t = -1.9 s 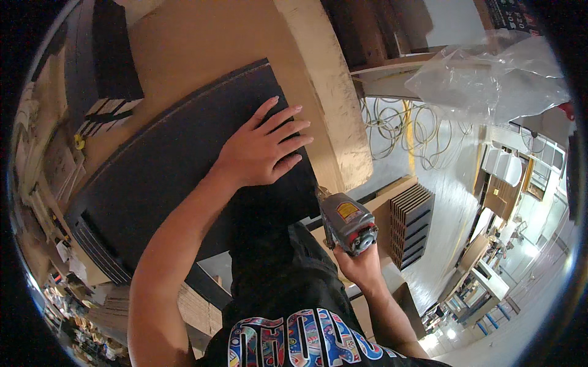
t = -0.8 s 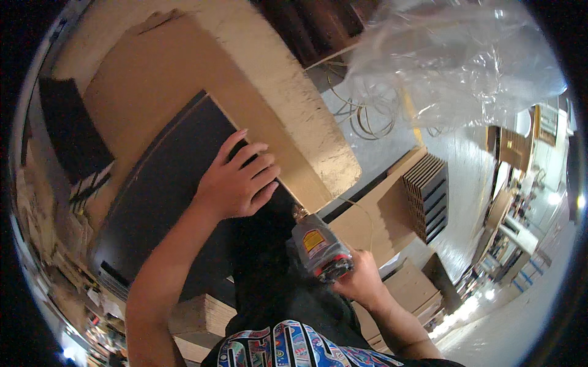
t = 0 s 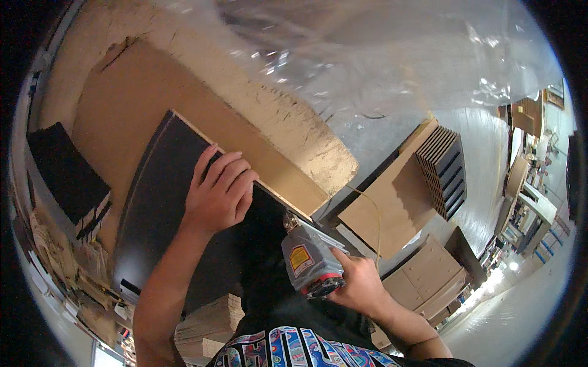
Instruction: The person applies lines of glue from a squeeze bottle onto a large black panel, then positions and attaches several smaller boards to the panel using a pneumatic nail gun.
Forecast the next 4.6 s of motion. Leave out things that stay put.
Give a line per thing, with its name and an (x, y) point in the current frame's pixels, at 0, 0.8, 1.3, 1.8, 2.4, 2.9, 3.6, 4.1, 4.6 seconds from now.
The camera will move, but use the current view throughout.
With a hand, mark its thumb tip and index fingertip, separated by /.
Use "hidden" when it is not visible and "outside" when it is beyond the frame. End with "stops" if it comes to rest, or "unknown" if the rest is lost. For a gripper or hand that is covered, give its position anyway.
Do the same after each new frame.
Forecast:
grey pneumatic nail gun: (312, 260) (336, 244) (337, 243) (335, 246) (335, 247) (333, 240) (312, 193) stops
right hand: (327, 289)/(327, 248) (340, 274)/(339, 258) (336, 272)/(333, 250) (336, 274)/(337, 258) (332, 276)/(335, 258) (335, 270)/(339, 253) (311, 234)/(309, 209) (304, 235)/(309, 221) (304, 236)/(309, 224)

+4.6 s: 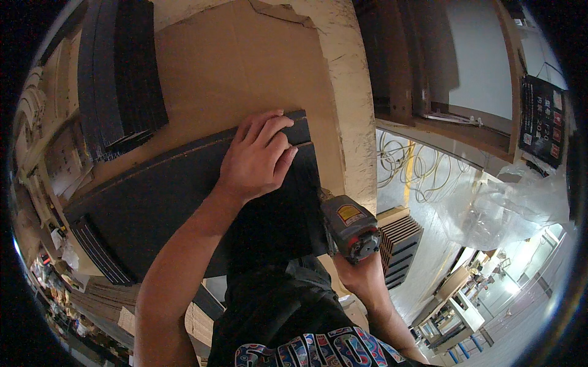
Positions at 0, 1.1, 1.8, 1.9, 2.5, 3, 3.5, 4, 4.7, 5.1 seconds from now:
grey pneumatic nail gun: (350, 228) (337, 234) (368, 240) (382, 226) (293, 258) (287, 294) (306, 298) (335, 288) (328, 303) (236, 279)
brown spacer board with writing: (64, 161) (64, 161) (64, 161) (64, 161) (64, 161) (71, 150) (139, 253) (278, 227) (300, 293) (232, 344)
left hand: (293, 150)/(282, 147) (294, 150)/(283, 149) (296, 146)/(287, 143) (295, 142)/(289, 136) (194, 220)/(185, 212) (84, 126)/(99, 126) (155, 211)/(145, 202) (224, 214)/(206, 204) (259, 219)/(241, 202) (115, 210)/(97, 207)
right hand: (335, 253)/(337, 246) (323, 261)/(328, 256) (351, 260)/(356, 255) (365, 244)/(371, 238) (308, 268)/(314, 221) (288, 297)/(299, 266) (297, 301)/(317, 271) (317, 302)/(329, 273) (325, 302)/(338, 273) (265, 275)/(265, 251)

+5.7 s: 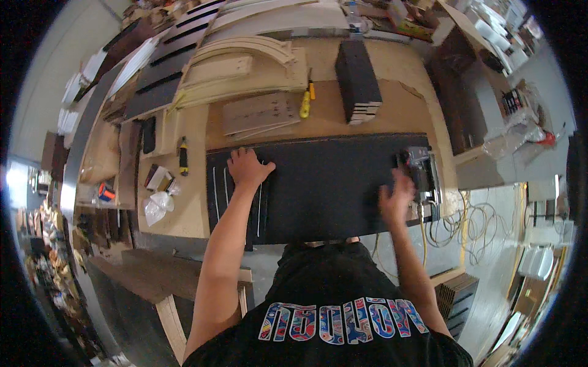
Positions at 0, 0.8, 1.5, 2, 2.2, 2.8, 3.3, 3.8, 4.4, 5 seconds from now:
grey pneumatic nail gun: (420, 174) (420, 174) (420, 174) (420, 174) (417, 165) (450, 229) (436, 240) (432, 243) (434, 247) (430, 242)
narrow black wooden strip: (261, 204) (386, 188) (393, 187) (395, 190) (394, 192) (398, 190) (395, 190) (401, 192) (401, 192) (397, 190)
left hand: (271, 165)/(253, 156) (376, 154)/(375, 142) (381, 157)/(380, 146) (387, 236)/(386, 202) (386, 231)/(389, 208) (392, 225)/(393, 205) (392, 226)/(393, 206) (398, 221)/(388, 189) (396, 216)/(389, 185) (392, 224)/(393, 206)
right hand: (383, 189)/(395, 170) (379, 234)/(392, 222) (384, 228)/(400, 225) (413, 188)/(430, 174) (402, 176)/(423, 153) (439, 240)/(443, 233) (426, 252)/(427, 252) (422, 255)/(425, 254) (422, 260)/(424, 256) (421, 254)/(422, 251)

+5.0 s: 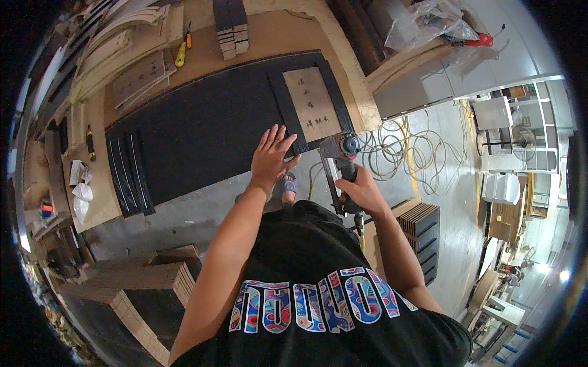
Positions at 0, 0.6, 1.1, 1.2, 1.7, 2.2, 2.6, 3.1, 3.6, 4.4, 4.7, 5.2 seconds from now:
grey pneumatic nail gun: (341, 162) (326, 157) (324, 158) (324, 156) (320, 158) (312, 158) (318, 160) (321, 130) (317, 120) (301, 119) (304, 120) (298, 87)
left hand: (300, 156)/(295, 134) (302, 155)/(298, 135) (303, 155)/(299, 135) (303, 155)/(299, 135) (303, 156)/(299, 136) (303, 157)/(300, 135) (305, 157)/(302, 136) (282, 133)/(279, 109) (278, 123)/(283, 103) (276, 124)/(283, 104) (277, 124)/(285, 105) (275, 112)/(281, 98)
right hand: (339, 181)/(341, 179) (334, 172)/(329, 165) (333, 172)/(328, 165) (333, 173)/(328, 165) (331, 174)/(326, 165) (326, 176)/(319, 166) (327, 179)/(323, 172) (325, 156)/(322, 152) (328, 154)/(322, 146) (318, 157)/(314, 148) (318, 158)/(315, 152) (317, 126)/(313, 119)

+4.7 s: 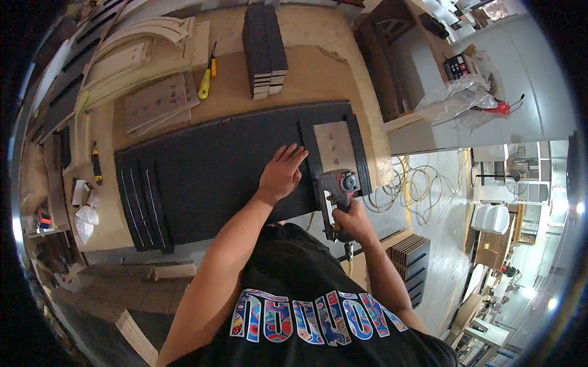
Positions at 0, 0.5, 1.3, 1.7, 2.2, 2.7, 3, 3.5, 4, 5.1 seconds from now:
grey pneumatic nail gun: (339, 195) (339, 166) (341, 161) (339, 159) (332, 164) (332, 165) (332, 165) (338, 142) (335, 131) (326, 133)
left hand: (298, 170)/(307, 153) (296, 158)/(304, 144) (298, 160)/(305, 146) stops
right hand: (336, 211)/(332, 203) (339, 181)/(334, 172) (340, 181)/(335, 172) (338, 179)/(334, 171) (332, 183)/(326, 176) (333, 185)/(327, 177) (332, 184)/(328, 178) (338, 162)/(333, 156) (337, 151)/(330, 144) (326, 152)/(321, 146)

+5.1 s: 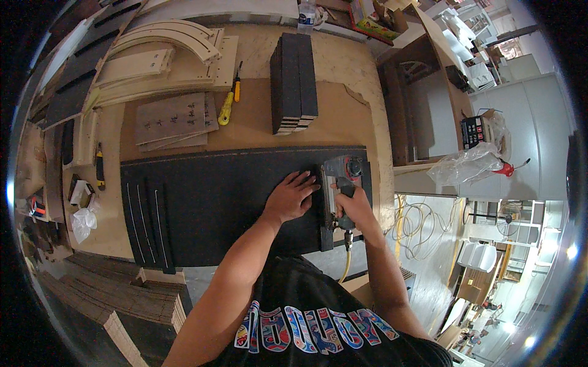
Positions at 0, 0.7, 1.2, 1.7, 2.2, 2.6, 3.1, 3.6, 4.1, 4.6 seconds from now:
grey pneumatic nail gun: (343, 182) (364, 210) (367, 250) (374, 257) (373, 251) (348, 213) (350, 207) stops
brown spacer board with writing: (171, 117) (171, 117) (177, 117) (209, 164) (297, 209) (299, 214) stops
narrow black wooden strip: (163, 227) (163, 227) (163, 227) (163, 227) (163, 227) (163, 227) (172, 230) (212, 218) (259, 218) (267, 214)
left hand: (309, 199)/(317, 185) (263, 164)/(256, 151) (184, 124)/(180, 136) (191, 171)/(191, 172) (272, 207)/(264, 194) (274, 207)/(258, 186) (178, 174)/(162, 159) (214, 166)/(201, 145) (251, 153)/(253, 153) (266, 162)/(264, 156)
right hand: (338, 196)/(333, 188) (356, 223)/(356, 220) (358, 255)/(359, 254) (359, 262)/(359, 256) (357, 256)/(355, 251) (341, 227)/(357, 205) (298, 217)/(318, 200) (219, 254)/(223, 231) (260, 259)/(273, 246) (269, 256)/(282, 249)

